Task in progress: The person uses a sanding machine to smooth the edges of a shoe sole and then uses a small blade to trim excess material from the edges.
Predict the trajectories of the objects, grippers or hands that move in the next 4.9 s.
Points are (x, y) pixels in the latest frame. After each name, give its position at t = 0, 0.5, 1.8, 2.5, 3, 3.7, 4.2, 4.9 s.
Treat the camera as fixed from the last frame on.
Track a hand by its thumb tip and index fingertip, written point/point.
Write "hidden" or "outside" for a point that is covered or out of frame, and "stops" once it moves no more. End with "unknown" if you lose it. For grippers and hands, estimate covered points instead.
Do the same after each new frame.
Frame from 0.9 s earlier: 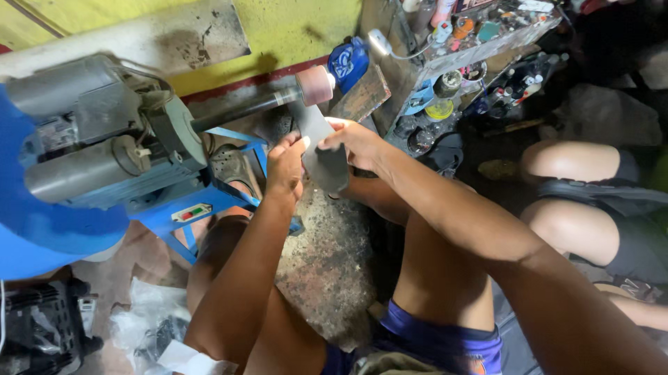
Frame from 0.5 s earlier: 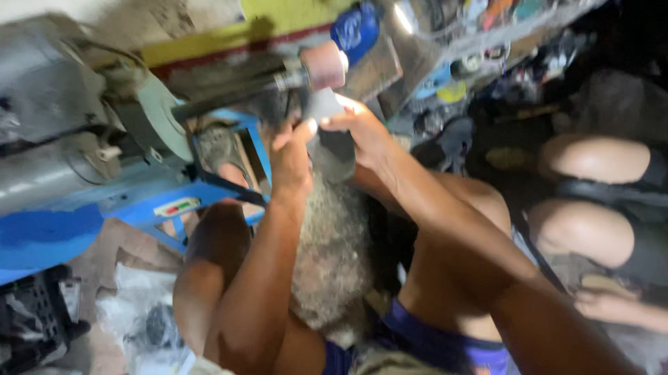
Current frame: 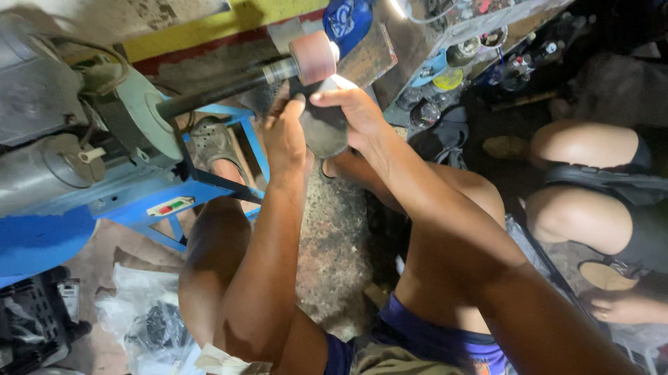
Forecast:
dark gray shoe sole: (319, 112) (325, 114) (322, 104) (319, 110) (319, 102) (309, 97) (321, 99) (328, 111)
left hand: (300, 95)/(301, 72) (311, 107)/(313, 82) (302, 103)/(292, 69) (298, 107)/(286, 81) (298, 99)/(281, 72) (288, 95)/(267, 71) (303, 104)/(282, 78) (306, 108)/(294, 79)
right hand: (315, 98)/(308, 81) (323, 111)/(314, 83) (327, 95)/(313, 80) (320, 107)/(309, 91) (322, 97)/(306, 85) (314, 92)/(309, 81) (326, 101)/(317, 88) (333, 113)/(321, 89)

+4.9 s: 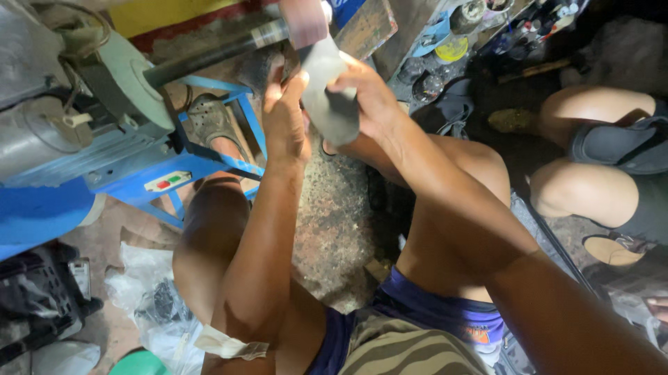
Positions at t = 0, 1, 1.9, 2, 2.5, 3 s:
dark gray shoe sole: (325, 83) (303, 78) (307, 90) (306, 83) (306, 82) (312, 92)
left hand: (301, 80)/(288, 51) (282, 66)/(282, 40) (282, 75)/(287, 62) (279, 69)/(285, 54) (279, 64)/(281, 44) (287, 76)/(293, 62)
right hand: (330, 85)/(316, 60) (308, 74)/(296, 51) (305, 82)/(294, 57) (302, 73)/(292, 52) (304, 71)/(290, 43) (311, 83)/(295, 58)

